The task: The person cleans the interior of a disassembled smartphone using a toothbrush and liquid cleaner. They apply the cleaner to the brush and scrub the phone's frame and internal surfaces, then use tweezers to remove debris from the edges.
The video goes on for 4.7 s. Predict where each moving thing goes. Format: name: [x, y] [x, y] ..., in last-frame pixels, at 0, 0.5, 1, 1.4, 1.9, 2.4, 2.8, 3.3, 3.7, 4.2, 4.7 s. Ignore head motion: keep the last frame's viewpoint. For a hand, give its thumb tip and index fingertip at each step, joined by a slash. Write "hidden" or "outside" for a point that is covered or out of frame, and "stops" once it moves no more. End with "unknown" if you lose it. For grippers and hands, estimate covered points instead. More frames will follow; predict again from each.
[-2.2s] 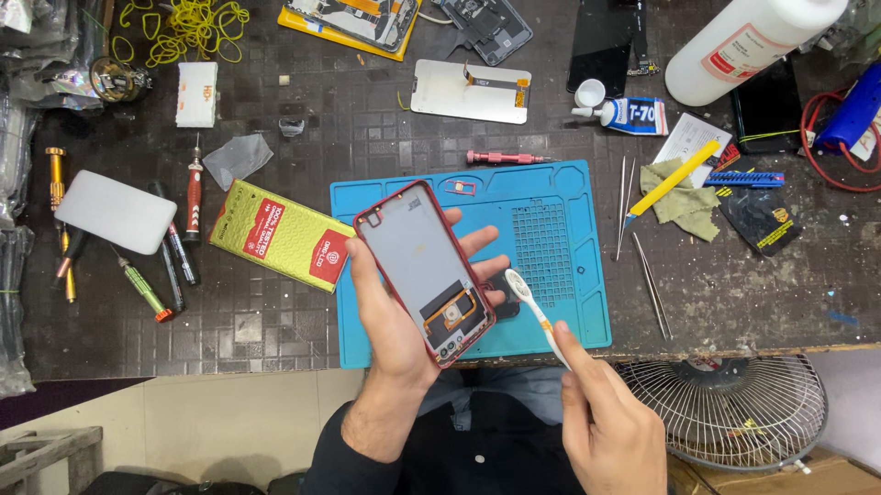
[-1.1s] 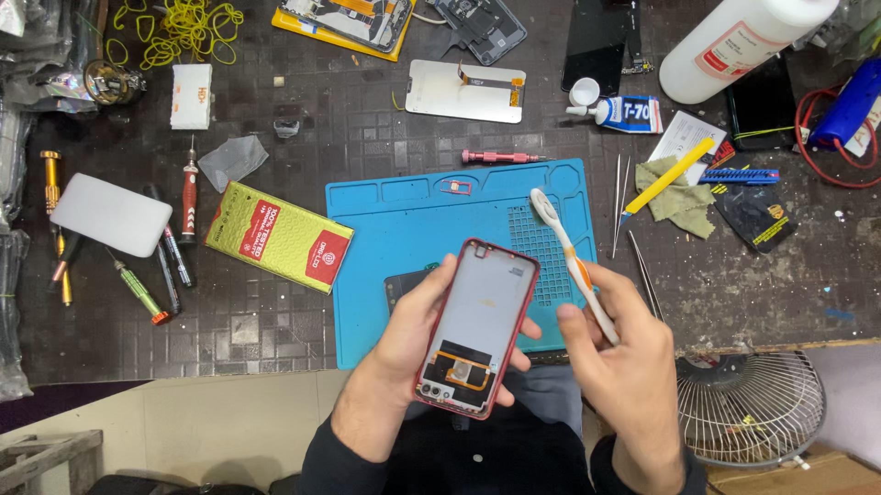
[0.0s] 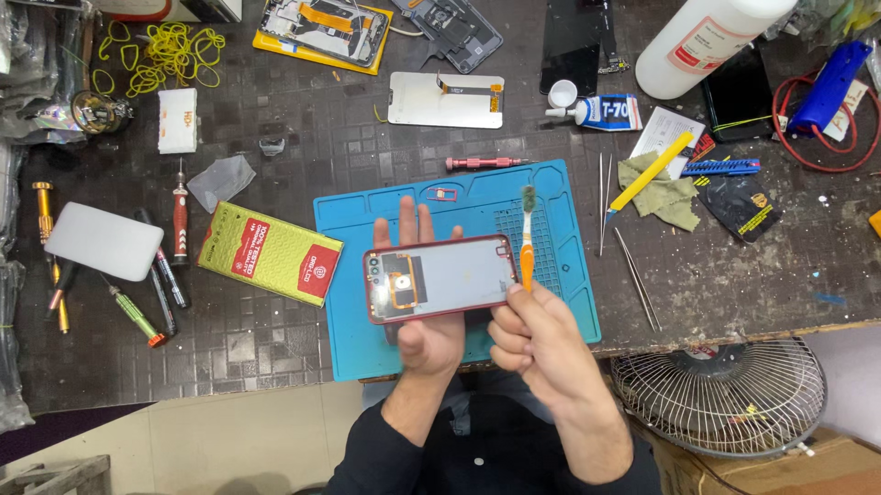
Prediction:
red phone back housing: [440, 278] [408, 264] [402, 263] [398, 265] [396, 264] [402, 265] [406, 268] [382, 263] [375, 267] [415, 264] [447, 236]
white and orange toothbrush: [527, 261] [517, 296] [505, 309] [500, 314] [501, 321] [512, 342] [508, 320] [552, 361] [565, 361] [575, 356] [551, 377]
left hand: [408, 329]/[387, 218] [346, 250]/[428, 213] [327, 253]/[427, 218] [331, 255]/[421, 228] [325, 237]/[425, 221] [330, 229]/[433, 220] [329, 233]/[436, 225] [290, 243]/[415, 213] [267, 253]/[417, 211] [324, 234]/[421, 202] [363, 209]/[449, 176]
right hand: [513, 285]/[513, 303] [520, 321]/[526, 279] [530, 348]/[516, 305] [527, 356]/[504, 308] [523, 351]/[502, 312] [520, 368]/[509, 330] [529, 347]/[511, 311] [558, 393]/[552, 346] [560, 388]/[572, 341] [564, 377]/[593, 334] [521, 354]/[552, 349]

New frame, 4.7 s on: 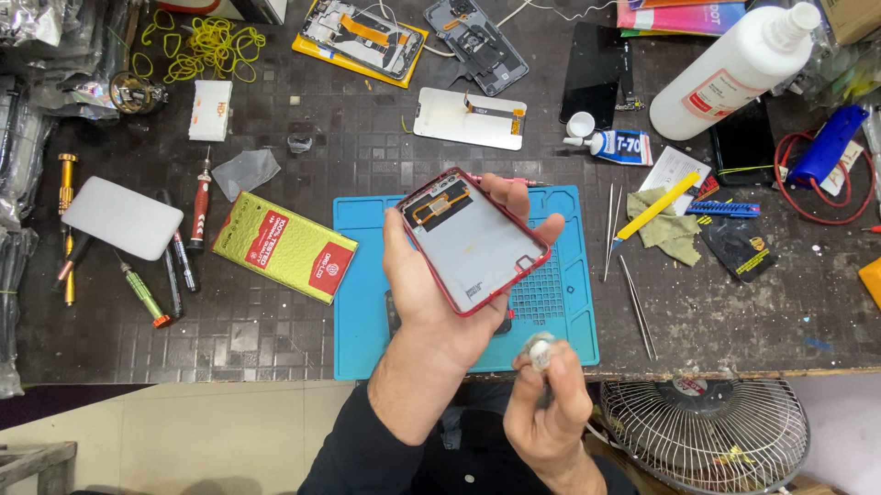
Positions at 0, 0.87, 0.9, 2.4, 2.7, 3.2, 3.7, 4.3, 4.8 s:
red phone back housing: [472, 241] [482, 251] [482, 251] [465, 390] [475, 396] [478, 395] [468, 391] [466, 421] [438, 282]
white and orange toothbrush: [557, 385] [531, 342] [525, 346] [524, 352] [533, 374] [533, 374] [529, 372] [581, 360] [600, 368]
left hand: [393, 208]/[483, 183] [403, 218]/[496, 189] [403, 218]/[496, 189] [515, 328]/[484, 265] [526, 339]/[496, 286] [524, 383]/[487, 290] [516, 398]/[479, 281] [515, 364]/[480, 330] [514, 352]/[467, 223]
right hand: [527, 363]/[563, 356] [526, 345]/[537, 334] [524, 347]/[533, 335] [539, 389]/[536, 348] [565, 427]/[548, 371] [576, 437]/[547, 368] [568, 425]/[537, 358] [585, 403]/[596, 354] [585, 375]/[602, 351]

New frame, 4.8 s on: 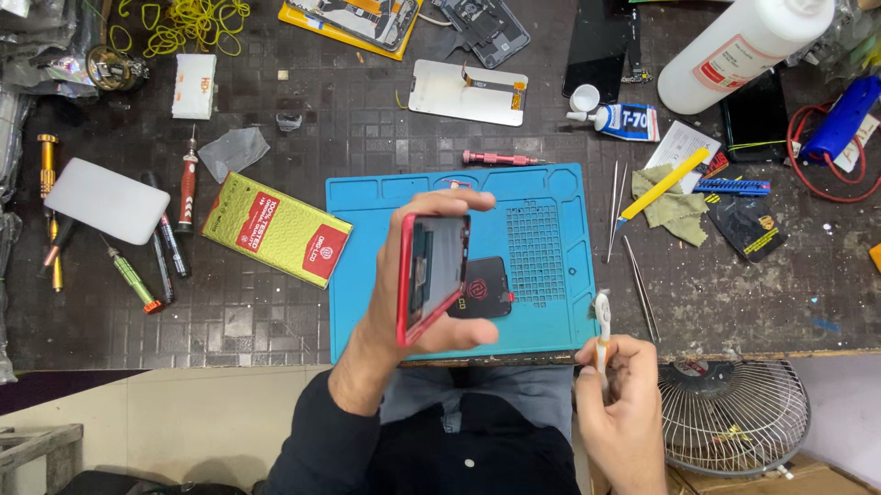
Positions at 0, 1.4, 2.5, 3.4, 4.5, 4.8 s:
red phone back housing: [432, 276] [368, 214] [369, 217] [369, 218] [380, 222] [386, 225]
white and orange toothbrush: [602, 357] [495, 228] [501, 231] [503, 245] [508, 251] [533, 249]
left hand: [512, 350]/[463, 213] [428, 267]/[381, 185] [428, 261]/[383, 191] [430, 262]/[382, 189] [438, 267]/[394, 191] [443, 274]/[404, 189]
right hand: [586, 365]/[603, 341] [470, 241]/[434, 235] [480, 244]/[443, 236] [482, 253]/[441, 237] [489, 261]/[446, 232] [518, 254]/[486, 218]

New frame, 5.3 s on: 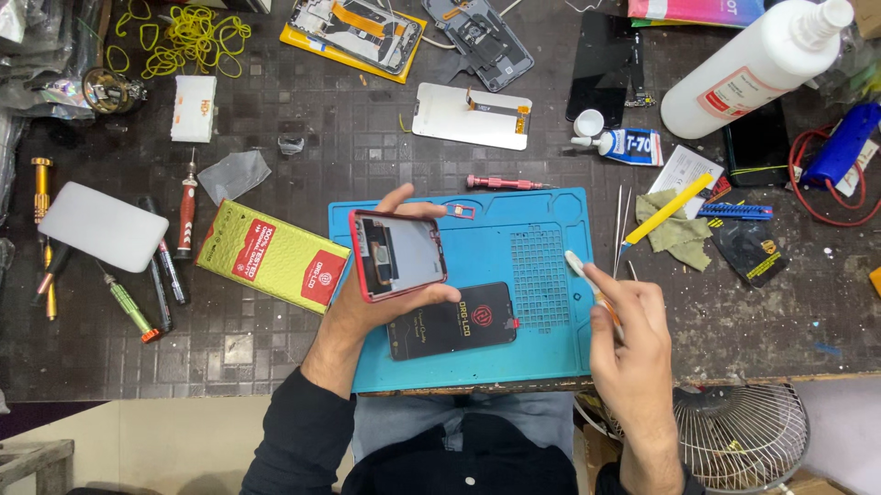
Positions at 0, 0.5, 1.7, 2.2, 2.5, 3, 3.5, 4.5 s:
red phone back housing: [396, 254] [459, 274] [505, 313] [513, 350] [492, 374] [488, 406] [498, 442] outside
white and orange toothbrush: [607, 305] [555, 391] [548, 389] [549, 420] [544, 429] [553, 404] [553, 424] [609, 443]
left hand: [462, 304]/[432, 210] [420, 385]/[507, 201] [483, 439]/[531, 238] [512, 494]/[536, 262] outside/[509, 265] [464, 490]/[511, 286] [525, 451]/[521, 310] outside/[569, 472]
right hand: [600, 310]/[594, 268] [533, 384]/[565, 372] [540, 387]/[548, 371] [533, 406]/[553, 404] [528, 409]/[542, 413] [530, 406]/[540, 410] [530, 414]/[541, 419] [577, 442]/[632, 442]

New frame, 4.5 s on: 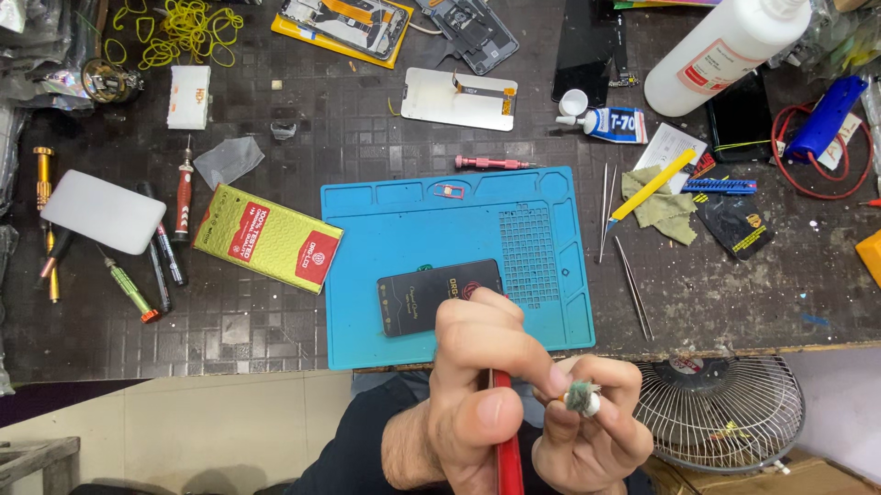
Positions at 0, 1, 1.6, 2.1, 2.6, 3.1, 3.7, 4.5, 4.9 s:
red phone back housing: [507, 447] [494, 436] [488, 425] [464, 411] [462, 416] [435, 413] [434, 416] [422, 422] [443, 435]
white and orange toothbrush: [585, 404] [561, 398] [553, 437] [551, 423] [536, 409] [537, 428] [560, 403] [584, 430] [568, 423]
left hand: [550, 481]/[521, 398] [526, 457]/[498, 350] [529, 394]/[496, 348] [502, 378]/[456, 336] [500, 368]/[448, 336] [469, 354]/[416, 318] [478, 365]/[448, 315] [458, 372]/[430, 336] [480, 392]/[442, 360]
right hand: [556, 407]/[605, 400] [536, 397]/[517, 382] [548, 431]/[500, 390] [545, 439]/[507, 389] [527, 427]/[497, 384] [537, 440]/[493, 392] [535, 410]/[491, 375] [556, 419]/[539, 399] [533, 410]/[532, 400]

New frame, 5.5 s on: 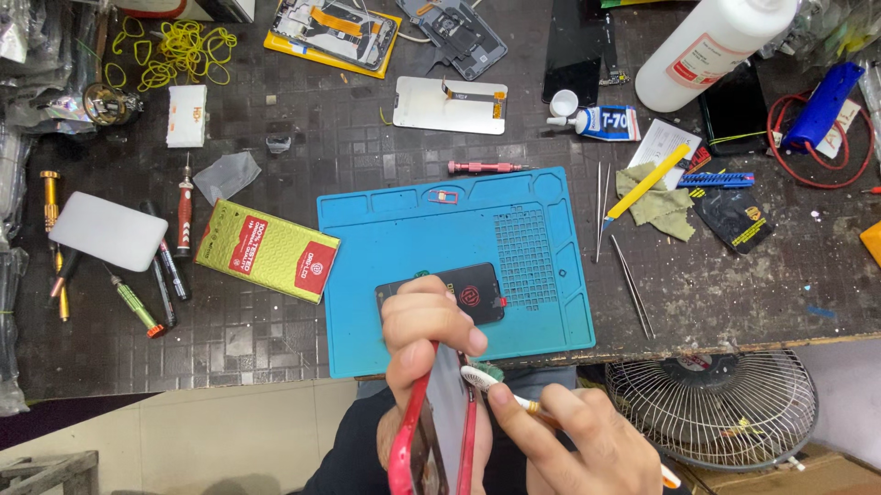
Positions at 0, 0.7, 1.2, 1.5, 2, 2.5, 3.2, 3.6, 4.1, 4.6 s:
red phone back housing: [435, 424] [418, 422] [418, 415] [408, 407] [424, 425] [451, 425] [445, 410] [319, 334] [308, 376] [260, 367]
white and orange toothbrush: [553, 418] [522, 402] [526, 367] [526, 378] [578, 415] [571, 409] [555, 388] [609, 382] [626, 322] [665, 267]
left hand: [487, 366]/[429, 340] [463, 388]/[425, 320] [481, 361]/[430, 290] [470, 363]/[423, 295] [455, 371]/[434, 323] [486, 386]/[454, 316] [470, 432]/[442, 292] [320, 457]/[364, 232] [316, 377]/[344, 239] [259, 373]/[326, 248]
right hand: [538, 423]/[504, 388] [503, 398]/[520, 392] [504, 381]/[505, 378] [503, 389]/[500, 385] [550, 415]/[572, 407] [551, 419]/[548, 402] [540, 405]/[517, 392] [600, 375]/[612, 348] [617, 327]/[632, 289] [653, 281]/[673, 241]

